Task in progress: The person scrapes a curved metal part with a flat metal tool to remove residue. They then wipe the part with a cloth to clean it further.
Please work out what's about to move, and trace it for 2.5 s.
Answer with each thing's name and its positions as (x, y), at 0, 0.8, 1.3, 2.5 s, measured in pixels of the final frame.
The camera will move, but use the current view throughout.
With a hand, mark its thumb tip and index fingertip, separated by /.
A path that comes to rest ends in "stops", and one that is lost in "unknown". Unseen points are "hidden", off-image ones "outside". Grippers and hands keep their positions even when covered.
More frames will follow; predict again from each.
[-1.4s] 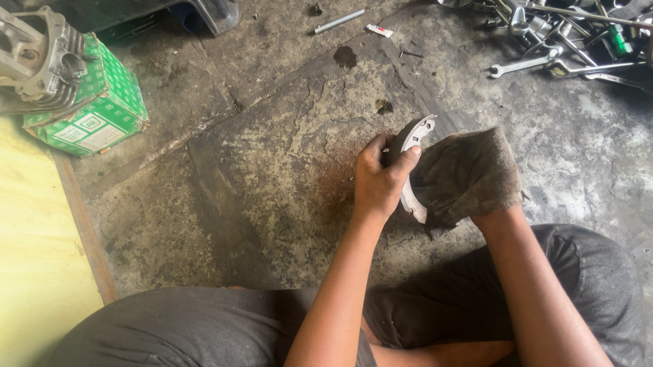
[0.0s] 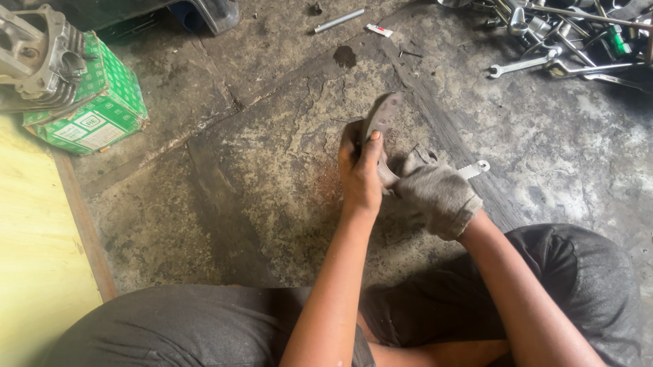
curved metal brake shoe: (373, 131) (408, 142) (414, 145) (388, 144)
left hand: (375, 136)/(379, 136) (407, 150)/(411, 149) (404, 147)/(417, 152) (372, 133)/(379, 123)
right hand: (418, 216)/(416, 185) (404, 210)/(396, 193) (416, 201)/(411, 186) (432, 204)/(405, 185)

